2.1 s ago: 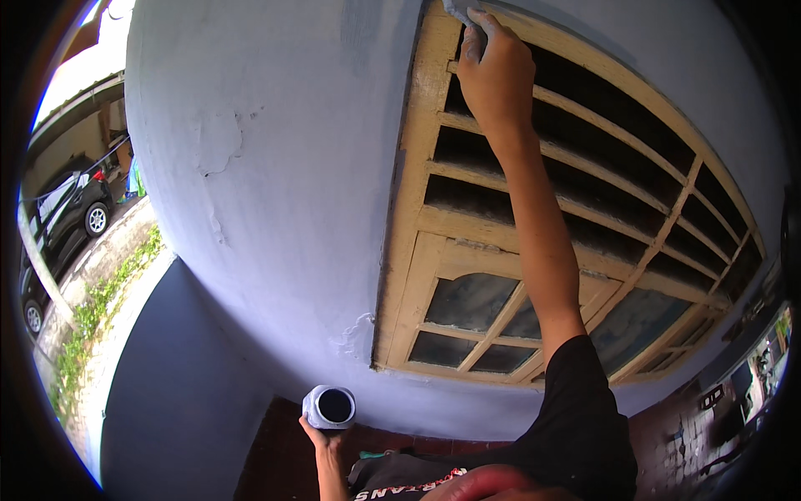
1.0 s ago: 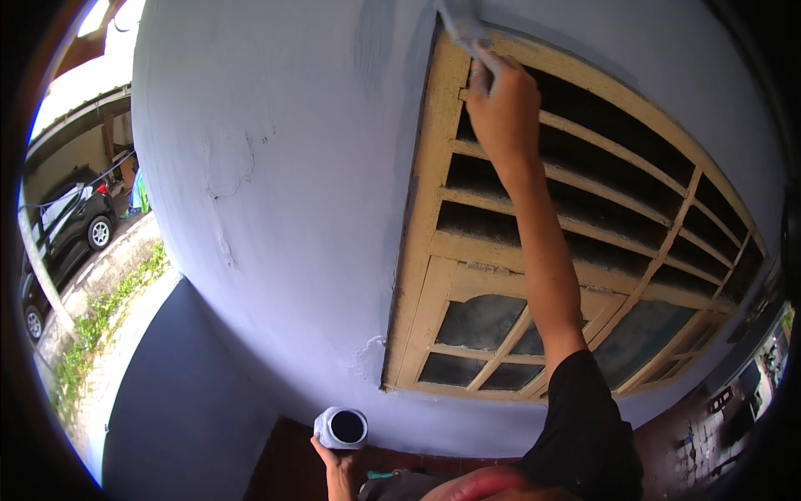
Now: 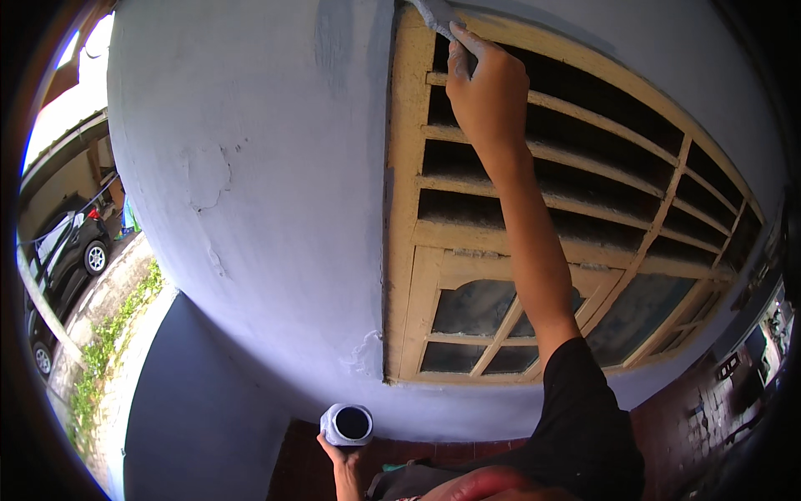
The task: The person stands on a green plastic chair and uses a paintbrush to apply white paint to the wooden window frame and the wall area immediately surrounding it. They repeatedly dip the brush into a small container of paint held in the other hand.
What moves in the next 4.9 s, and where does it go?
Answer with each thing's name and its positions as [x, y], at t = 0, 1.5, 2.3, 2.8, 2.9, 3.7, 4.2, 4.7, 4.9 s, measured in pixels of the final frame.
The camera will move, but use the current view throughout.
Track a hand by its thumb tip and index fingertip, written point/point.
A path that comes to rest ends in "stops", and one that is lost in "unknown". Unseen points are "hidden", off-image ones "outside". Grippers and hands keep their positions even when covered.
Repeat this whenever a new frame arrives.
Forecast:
paint-covered paintbrush: [441, 19] [496, 31] [643, 88] [704, 141] [682, 124] [691, 126] [618, 83] [687, 134] [699, 143]
small plastic paint container: [347, 425] [372, 429] [383, 421] [402, 414] [399, 414] [408, 415] [419, 416] stops
left hand: [321, 429]/[340, 414] [348, 430]/[367, 420] [357, 420]/[377, 410] [381, 411]/[396, 408] [380, 412]/[396, 409] [412, 420]/[403, 408] [425, 422]/[418, 412] [415, 413]/[418, 411] [413, 411]/[418, 409]
right hand: [451, 46]/[452, 27] [508, 50]/[506, 34] [646, 112]/[648, 95] [700, 156]/[702, 144] [681, 145]/[683, 131] [691, 142]/[691, 132] [625, 106]/[621, 89] [686, 144]/[687, 131] [693, 151]/[696, 140]

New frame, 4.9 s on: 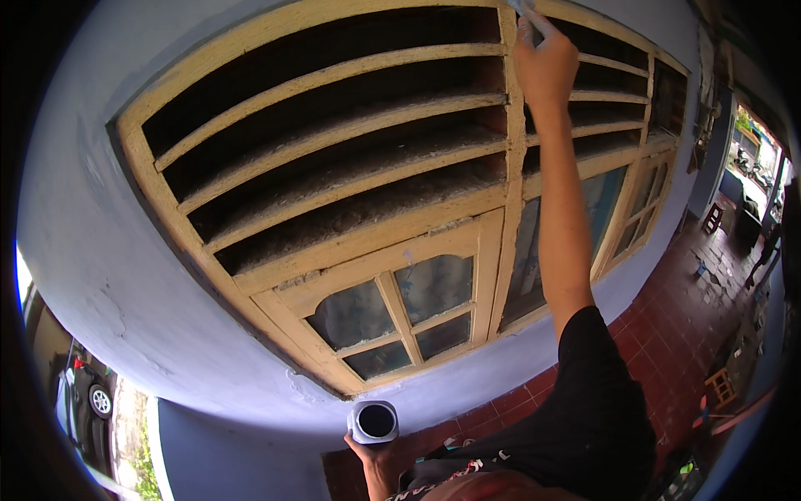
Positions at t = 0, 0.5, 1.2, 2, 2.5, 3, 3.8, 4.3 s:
paint-covered paintbrush: [522, 8] [367, 13] outside [404, 7] [413, 8] [294, 43] [450, 14] [255, 73]
small plastic paint container: [373, 423] [389, 420] [398, 411] [373, 420] [367, 419] [364, 424] [369, 426] [368, 432]
left hand: [366, 424]/[370, 420] [372, 424]/[383, 418] [374, 414]/[391, 401] [350, 425]/[367, 410] [343, 422]/[359, 409] [340, 429]/[356, 413] [347, 430]/[364, 414] [345, 439]/[358, 422]
right hand: [517, 22]/[518, 7] [386, 43]/[373, 23] outside [423, 31]/[424, 9] [419, 34]/[425, 13] [313, 56]/[308, 36] [450, 28]/[459, 9] [280, 87]/[272, 87]

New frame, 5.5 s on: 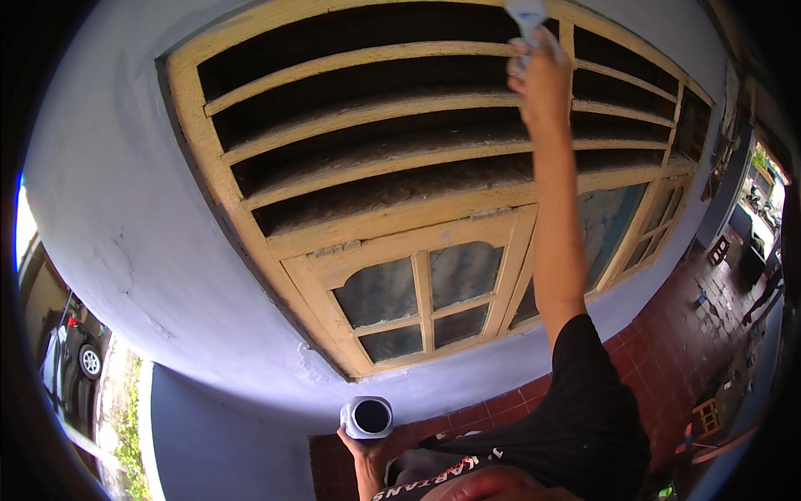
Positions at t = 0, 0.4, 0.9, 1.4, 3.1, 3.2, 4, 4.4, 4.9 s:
paint-covered paintbrush: [527, 16] [225, 48] [462, 7] [596, 34] [604, 48] [614, 52] [616, 46] [629, 51] [636, 43]
small plastic paint container: [367, 418] [366, 424] [368, 415] [380, 415] [380, 414] [382, 414] stops
left hand: [345, 423]/[361, 406] [343, 431]/[357, 414] [348, 420]/[365, 406] [367, 417]/[377, 410] [383, 426]/[377, 415] [384, 424]/[378, 413] [390, 420]/[384, 415] [360, 420]/[374, 407] [365, 413]/[378, 400]
right hand: [533, 31]/[521, 21] [254, 49]/[246, 53] [484, 16]/[463, 12] [611, 44]/[596, 31] [605, 43]/[594, 34] [615, 48]/[603, 39] [632, 35]/[617, 29] [607, 27]/[589, 23] [597, 12]/[579, 11]

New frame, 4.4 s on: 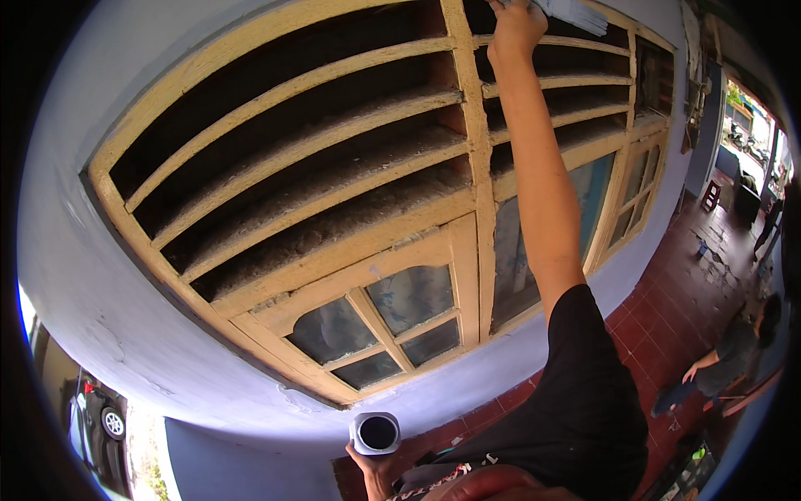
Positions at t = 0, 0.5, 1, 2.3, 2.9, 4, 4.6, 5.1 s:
paint-covered paintbrush: [561, 9] outside [561, 2] outside outside outside outside [619, 26]
small plastic paint container: [374, 433] [373, 432] [371, 436] [380, 430] [385, 422] [383, 430] [388, 426] [395, 422]
left hand: [356, 443]/[369, 428] [353, 438]/[366, 423] [353, 441]/[365, 425] [362, 438]/[374, 421] [388, 428]/[381, 419] [363, 434]/[376, 418] [371, 430]/[381, 415] [375, 427]/[386, 413]

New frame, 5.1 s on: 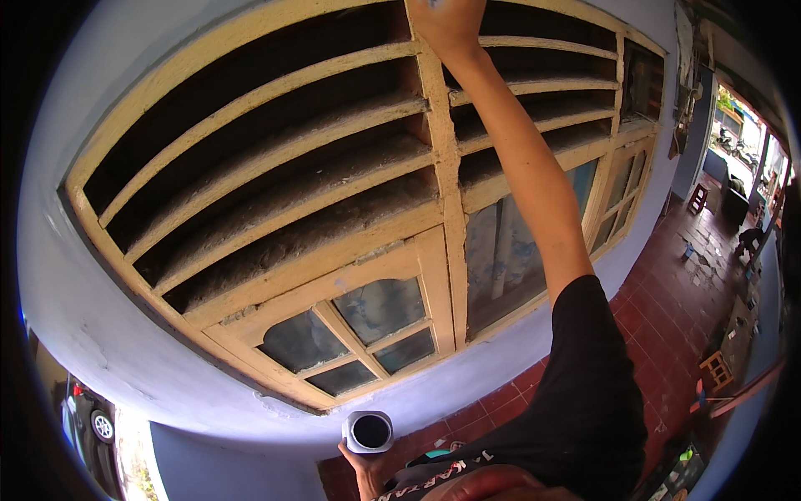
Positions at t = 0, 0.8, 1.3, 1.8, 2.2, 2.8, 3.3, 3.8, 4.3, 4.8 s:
paint-covered paintbrush: [601, 28] [620, 81] [535, 471] [543, 475] [523, 462] [528, 487] outside outside outside outside
small plastic paint container: [368, 432] [364, 438] [379, 436] [375, 455] [358, 467] [379, 450] [400, 439] [385, 449] [364, 453] [364, 451]
green plastic chair: [437, 453] [437, 453] [437, 453] [437, 453] [437, 453] [437, 453] [437, 453] [437, 453] [413, 467] [430, 476]
left hand: [348, 438]/[359, 423] [343, 444]/[356, 429] [350, 434]/[378, 424] [350, 445]/[374, 443] [336, 458]/[356, 456] [357, 439]/[379, 438] [388, 426]/[407, 433] [380, 435]/[393, 443] [360, 443]/[374, 452] [360, 442]/[374, 448]
right hand: outside [595, 72]/[586, 75] [525, 472]/[529, 474] [538, 474]/[530, 482] [518, 467]/[510, 472] [522, 494]/[516, 498] outside outside outside outside

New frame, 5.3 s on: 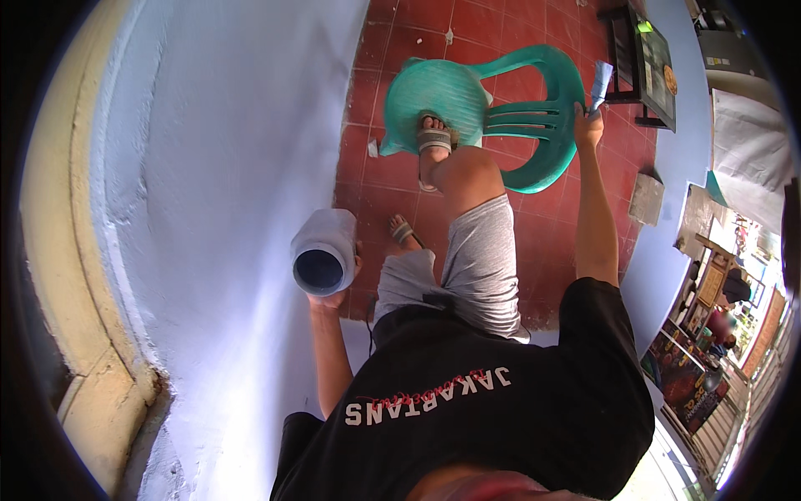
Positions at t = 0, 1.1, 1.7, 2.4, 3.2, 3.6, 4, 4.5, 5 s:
paint-covered paintbrush: [598, 94] [554, 17] [554, 13] [574, 45] outside hidden hidden hidden hidden
small plastic paint container: [324, 253] [382, 69] [402, 58] outside hidden hidden hidden hidden hidden
green plastic chair: [478, 115] [499, 29] [498, 26] [498, 3] stops
left hand: [298, 253]/[327, 230] [389, 59]/[392, 51] [418, 56]/[415, 45] outside unknown
right hand: [574, 102]/[585, 110] [560, 30]/[566, 28] [564, 28]/[567, 24] [574, 54]/[585, 48] outside unknown

